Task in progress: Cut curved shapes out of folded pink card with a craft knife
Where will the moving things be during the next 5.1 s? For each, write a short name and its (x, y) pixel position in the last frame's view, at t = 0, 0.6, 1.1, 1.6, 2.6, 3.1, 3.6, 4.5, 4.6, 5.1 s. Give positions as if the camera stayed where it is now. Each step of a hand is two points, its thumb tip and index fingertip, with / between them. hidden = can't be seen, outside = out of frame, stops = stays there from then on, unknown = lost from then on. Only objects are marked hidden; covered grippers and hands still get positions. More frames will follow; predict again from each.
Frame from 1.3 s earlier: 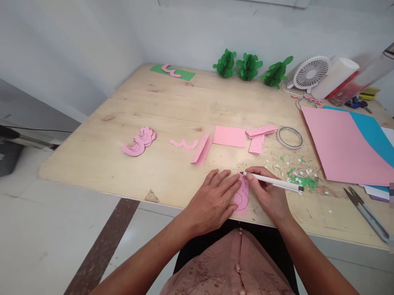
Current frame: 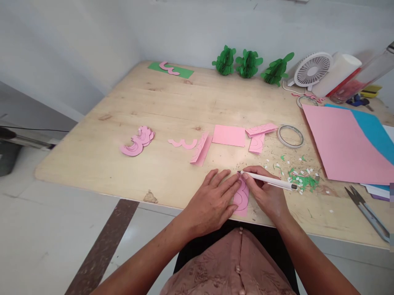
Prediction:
white pen with a dark end: (268, 179) (269, 183) (270, 186) (271, 187) (273, 193) (273, 194) (274, 197) (277, 199) stops
right hand: (244, 174)/(242, 175) (245, 176)/(243, 177) (247, 178)/(243, 177) (247, 179)/(245, 178) (250, 183)/(247, 182) (250, 184)/(247, 184) (251, 186)/(248, 185) (253, 189)/(250, 187) stops

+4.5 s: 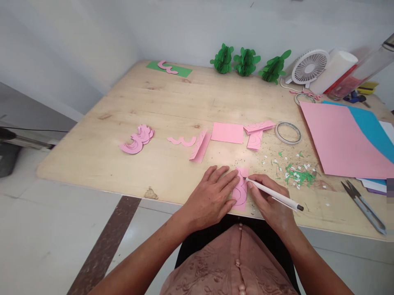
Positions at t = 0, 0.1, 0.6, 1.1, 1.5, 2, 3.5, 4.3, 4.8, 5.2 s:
white pen with a dark end: (274, 193) (274, 193) (274, 195) (275, 196) (275, 198) stops
right hand: (251, 184)/(248, 182) (251, 184)/(248, 182) (251, 185)/(249, 183) (252, 186)/(249, 184) (253, 188)/(249, 186) (252, 189)/(250, 187) (252, 189)/(248, 189) (252, 191)/(247, 190) stops

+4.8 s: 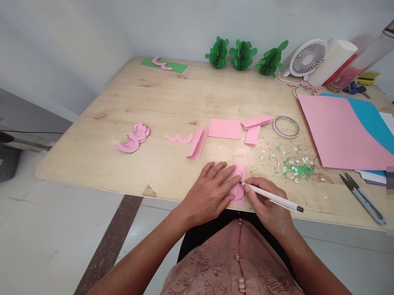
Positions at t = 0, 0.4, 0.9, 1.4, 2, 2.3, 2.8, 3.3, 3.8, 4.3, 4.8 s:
white pen with a dark end: (272, 196) (272, 195) (273, 196) (275, 198) (275, 199) (275, 199) (276, 201) (277, 203) (279, 206) stops
right hand: (247, 186)/(243, 186) (247, 186)/(244, 186) (247, 187)/(244, 187) (248, 188)/(245, 188) (250, 189)/(246, 190) (250, 189)/(246, 190) (250, 189)/(246, 189) (250, 191)/(247, 191) (252, 193)/(249, 192) stops

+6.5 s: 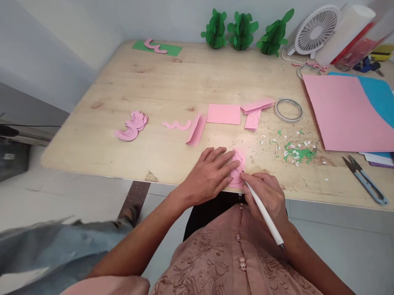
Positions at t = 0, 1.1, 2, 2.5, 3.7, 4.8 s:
white pen with a dark end: (264, 212) (267, 204) (264, 205) (266, 205) (274, 205) (278, 201)
right hand: (246, 186)/(239, 175) (242, 190)/(237, 191) (240, 190)/(236, 191) (242, 191)/(238, 192) (248, 190)/(245, 193) (251, 188)/(247, 190)

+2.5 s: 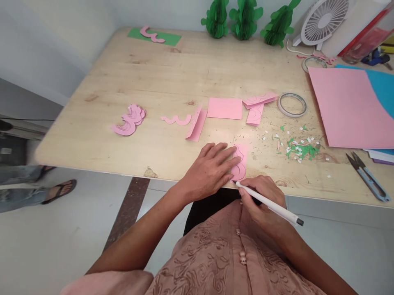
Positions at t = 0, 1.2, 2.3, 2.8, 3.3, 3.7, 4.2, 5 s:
white pen with a dark end: (268, 202) (276, 202) (281, 199) (283, 198) stops
right hand: (244, 188)/(240, 189) (249, 187)/(246, 190) (252, 185)/(249, 187) (254, 183)/(252, 185) (255, 182)/(252, 184) (255, 181)/(253, 183) stops

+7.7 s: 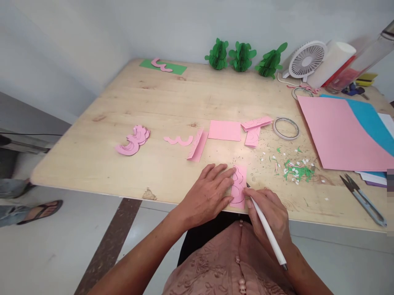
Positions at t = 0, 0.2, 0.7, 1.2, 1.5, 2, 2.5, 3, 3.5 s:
white pen with a dark end: (268, 228) (268, 227) (265, 227) (272, 217) (257, 216) stops
right hand: (250, 202)/(244, 191) (250, 201)/(245, 190) (249, 202)/(242, 191) (250, 197)/(243, 186) (244, 195)/(235, 181) stops

